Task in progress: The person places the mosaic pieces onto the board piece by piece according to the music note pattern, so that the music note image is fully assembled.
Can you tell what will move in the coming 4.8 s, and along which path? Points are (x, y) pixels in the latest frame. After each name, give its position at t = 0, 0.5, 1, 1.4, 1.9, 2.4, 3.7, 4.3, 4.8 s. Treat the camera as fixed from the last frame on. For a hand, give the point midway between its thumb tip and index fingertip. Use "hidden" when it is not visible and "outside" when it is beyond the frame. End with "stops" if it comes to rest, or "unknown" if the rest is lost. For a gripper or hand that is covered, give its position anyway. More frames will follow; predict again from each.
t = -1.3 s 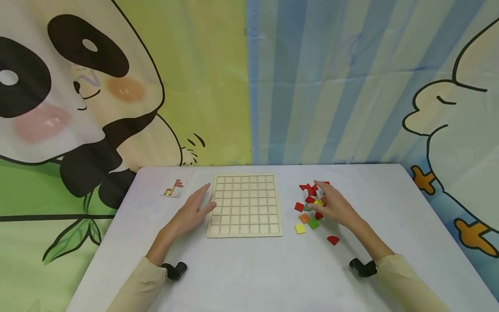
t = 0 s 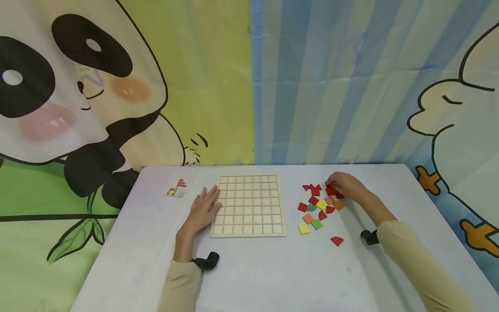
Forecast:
red square mosaic piece: (329, 185) (328, 185) (326, 178) (280, 177) (255, 177) (247, 179) stops
red square mosaic piece: (340, 196) (340, 196) (340, 196) (340, 196) (340, 196) (340, 196) hidden (339, 194) (318, 180)
left hand: (215, 197) (219, 199) (219, 204) stops
right hand: (325, 187) (327, 189) (322, 183) (277, 181) (251, 180) (243, 182) (330, 205) (336, 198) (313, 186)

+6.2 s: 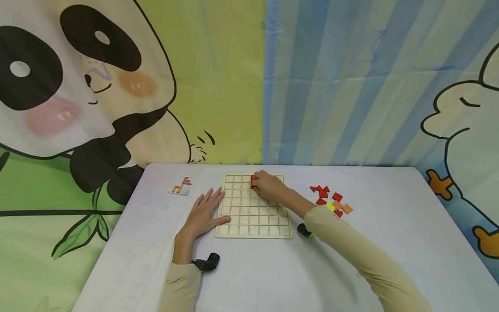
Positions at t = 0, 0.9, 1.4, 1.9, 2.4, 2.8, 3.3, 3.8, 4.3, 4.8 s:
red square mosaic piece: (337, 197) (337, 197) (337, 195) (339, 195) (287, 198) (256, 195) stops
right hand: (252, 189) (302, 236) (338, 203) (337, 200) (286, 200) (255, 198) (252, 197) (252, 199) (274, 233) (314, 215)

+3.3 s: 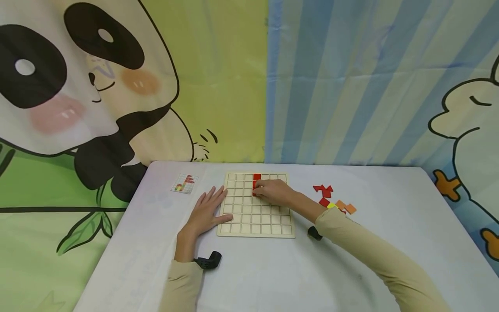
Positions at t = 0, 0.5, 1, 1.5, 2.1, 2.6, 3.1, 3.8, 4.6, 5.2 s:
red square mosaic piece: (312, 208) (312, 208) (312, 208) (312, 208) (312, 208) (311, 205) (275, 187) (264, 185) stops
right hand: (254, 197) (254, 199) (276, 232) (317, 215) (312, 216) (307, 209) (272, 191) (262, 189) (290, 225) (324, 201)

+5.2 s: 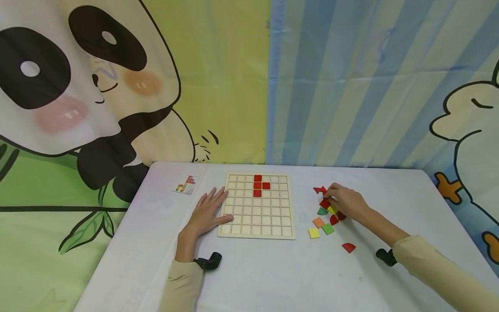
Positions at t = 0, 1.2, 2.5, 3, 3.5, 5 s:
red square mosaic piece: (327, 195) (319, 190) (266, 193) stops
red square mosaic piece: (325, 204) (325, 204) (325, 204) (325, 204) (325, 204) (277, 193)
right hand: (325, 202) (313, 197) (264, 204) (292, 226) (327, 214) (275, 197)

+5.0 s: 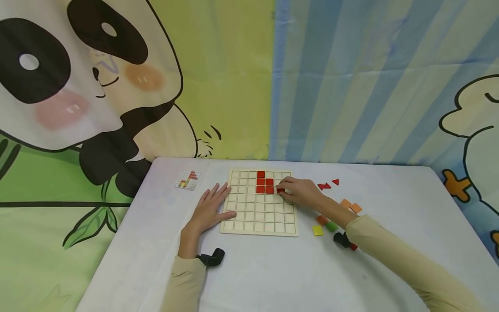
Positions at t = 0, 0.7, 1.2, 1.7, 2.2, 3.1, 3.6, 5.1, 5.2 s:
red triangle mosaic piece: (327, 186) (327, 186) (327, 186) (327, 186) (327, 186) (328, 185) (315, 181) (268, 175) (269, 175)
right hand: (278, 194) (276, 196) (312, 224) (356, 218) (327, 203) (326, 191) (311, 186) (267, 177) (272, 181)

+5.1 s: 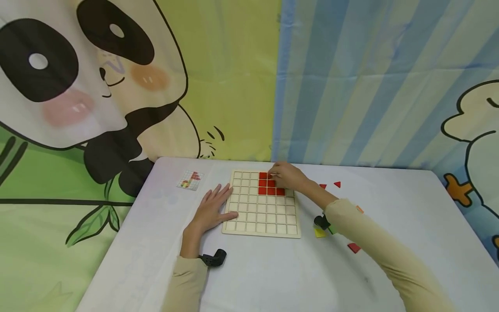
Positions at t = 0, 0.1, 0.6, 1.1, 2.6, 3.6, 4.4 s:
red triangle mosaic piece: (323, 186) (323, 186) (323, 186) (323, 186) (321, 184) (280, 184) (279, 184)
right hand: (269, 179) (275, 182) (310, 217) (322, 202) (316, 190) (277, 187) (301, 203)

